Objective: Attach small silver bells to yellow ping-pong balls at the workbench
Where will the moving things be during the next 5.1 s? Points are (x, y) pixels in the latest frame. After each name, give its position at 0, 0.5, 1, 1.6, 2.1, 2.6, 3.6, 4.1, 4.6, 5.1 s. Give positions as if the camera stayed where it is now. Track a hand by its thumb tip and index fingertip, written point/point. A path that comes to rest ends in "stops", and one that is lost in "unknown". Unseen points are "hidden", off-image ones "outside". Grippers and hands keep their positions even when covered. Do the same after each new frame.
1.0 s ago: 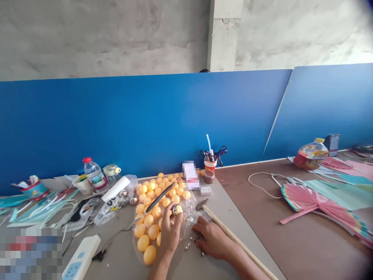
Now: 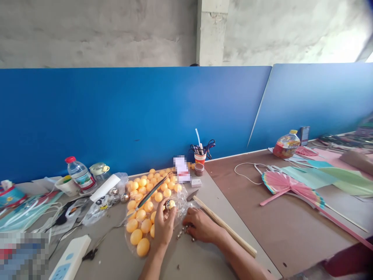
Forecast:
yellow ping-pong ball covered with silver bells: (170, 205) (171, 205) (177, 207) (179, 208) (180, 209) stops
left hand: (174, 206)/(170, 199) (176, 207)/(171, 199) (180, 209)/(176, 199) (182, 210)/(178, 200) (183, 211)/(179, 202) (183, 212)/(179, 203) (183, 213)/(180, 203) (184, 213)/(181, 203) stops
right hand: (190, 231)/(185, 230) (190, 212)/(187, 213) (191, 203)/(193, 207) (189, 207)/(187, 206) (185, 210)/(187, 210) (186, 210)/(188, 211) (187, 211)/(188, 212) stops

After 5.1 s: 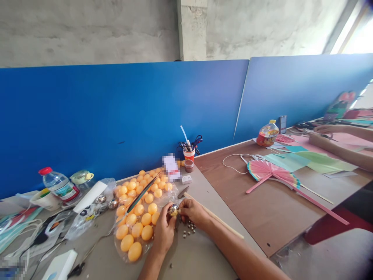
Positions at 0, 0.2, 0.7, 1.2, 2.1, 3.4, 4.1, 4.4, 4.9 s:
left hand: (175, 214)/(173, 204) (176, 214)/(173, 204) (170, 208)/(167, 200) (170, 209)/(167, 201) (173, 210)/(170, 201) (174, 212)/(171, 202) (174, 213)/(171, 203) (175, 213)/(172, 204) (170, 208)/(165, 200)
right hand: (178, 212)/(180, 211) (178, 211)/(180, 210) (178, 226)/(176, 223) (181, 224)/(176, 225) (177, 213)/(178, 213) (178, 214)/(179, 213) (179, 213)/(180, 213) (180, 213)/(181, 213) (182, 225)/(178, 221)

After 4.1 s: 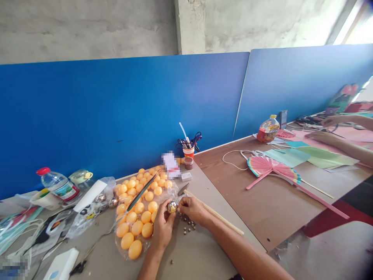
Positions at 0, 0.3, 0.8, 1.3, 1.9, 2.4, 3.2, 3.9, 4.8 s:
right hand: (179, 210)/(180, 211) (180, 211)/(181, 210) (182, 222)/(178, 218) (180, 225)/(175, 222) (181, 226)/(180, 227) (183, 222)/(181, 224) (178, 206)/(179, 203) stops

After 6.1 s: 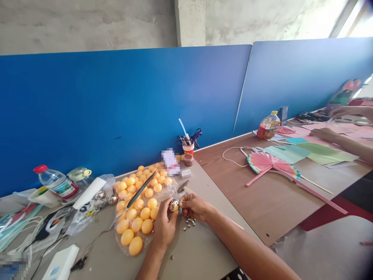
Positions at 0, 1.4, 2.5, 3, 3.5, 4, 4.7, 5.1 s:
right hand: (177, 205)/(181, 204) (187, 226)/(183, 225) (179, 203)/(182, 201) (178, 202)/(179, 201) (177, 204)/(178, 203) (177, 205)/(177, 204) (180, 207)/(179, 206) (179, 207)/(181, 205)

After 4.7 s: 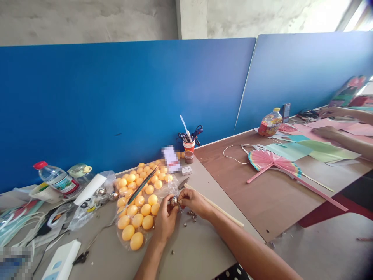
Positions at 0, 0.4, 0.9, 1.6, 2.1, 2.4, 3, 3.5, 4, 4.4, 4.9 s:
right hand: (180, 203)/(180, 203) (180, 203)/(181, 201) (180, 199)/(181, 199) (189, 221)/(186, 226) (187, 223)/(186, 226) (185, 212)/(180, 212) (180, 201)/(183, 200) (180, 195)/(182, 196) (178, 200)/(180, 200) stops

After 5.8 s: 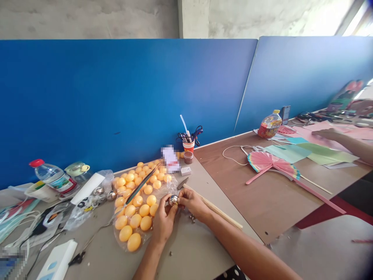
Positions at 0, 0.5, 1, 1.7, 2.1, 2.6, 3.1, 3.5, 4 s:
yellow ping-pong ball covered with silver bells: (173, 200) (168, 197) (168, 198) (164, 198) (162, 197) (161, 197) (162, 197) (164, 197) (166, 198)
left hand: (176, 203)/(173, 195) (170, 199)/(166, 193) (171, 200)/(165, 191) (165, 197)/(163, 192) (162, 196)/(160, 191) (161, 195)/(159, 189) (163, 196)/(161, 189) (168, 199)/(164, 190) (170, 199)/(165, 191)
right hand: (175, 198)/(181, 200) (183, 212)/(178, 207) (182, 215)/(176, 208) (185, 210)/(182, 208) (191, 211)/(187, 211) (190, 205)/(187, 209) (186, 194)/(181, 198) (182, 194)/(183, 195) (184, 194)/(184, 190)

